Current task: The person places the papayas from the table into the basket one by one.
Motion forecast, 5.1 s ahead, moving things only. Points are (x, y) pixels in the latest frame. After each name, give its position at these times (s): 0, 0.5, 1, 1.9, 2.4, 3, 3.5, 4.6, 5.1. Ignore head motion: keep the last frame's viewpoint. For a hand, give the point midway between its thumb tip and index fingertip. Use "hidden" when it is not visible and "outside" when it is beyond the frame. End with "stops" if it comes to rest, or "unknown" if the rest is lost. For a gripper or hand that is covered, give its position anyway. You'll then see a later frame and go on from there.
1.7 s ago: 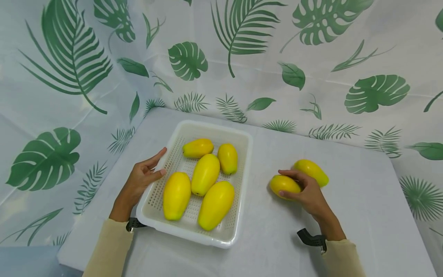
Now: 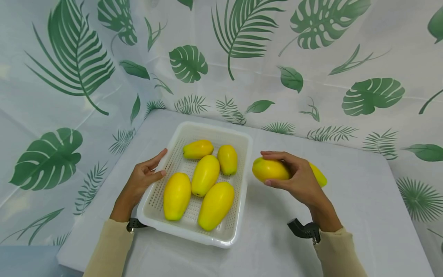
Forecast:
yellow papaya: (271, 171) (260, 169) (251, 170) (234, 172) (227, 173) (217, 182) (208, 190) (189, 208) (189, 208)
right hand: (271, 168) (259, 168) (249, 170) (233, 172) (226, 175) (216, 185) (208, 194) (211, 193) (245, 175)

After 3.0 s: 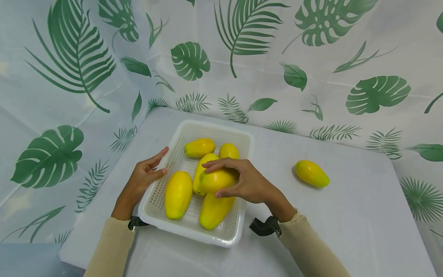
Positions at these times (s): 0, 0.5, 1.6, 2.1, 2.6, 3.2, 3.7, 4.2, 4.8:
yellow papaya: (219, 181) (210, 189) (191, 207) stops
right hand: (219, 184) (210, 193) (213, 192) (247, 174) (270, 164) (290, 160) (304, 158) (313, 158) (317, 159)

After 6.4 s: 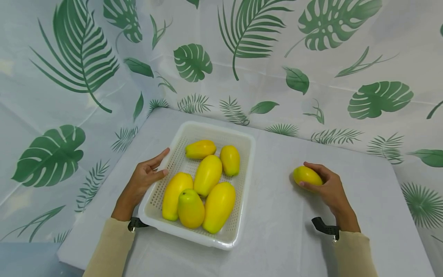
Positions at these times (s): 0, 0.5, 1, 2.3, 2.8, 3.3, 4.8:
yellow papaya: (308, 178) (300, 177) (293, 169) (265, 154) (253, 151) (240, 147) (202, 152)
right hand: (309, 172) (301, 171) (294, 164) (265, 151) (253, 150) (238, 147) (203, 153)

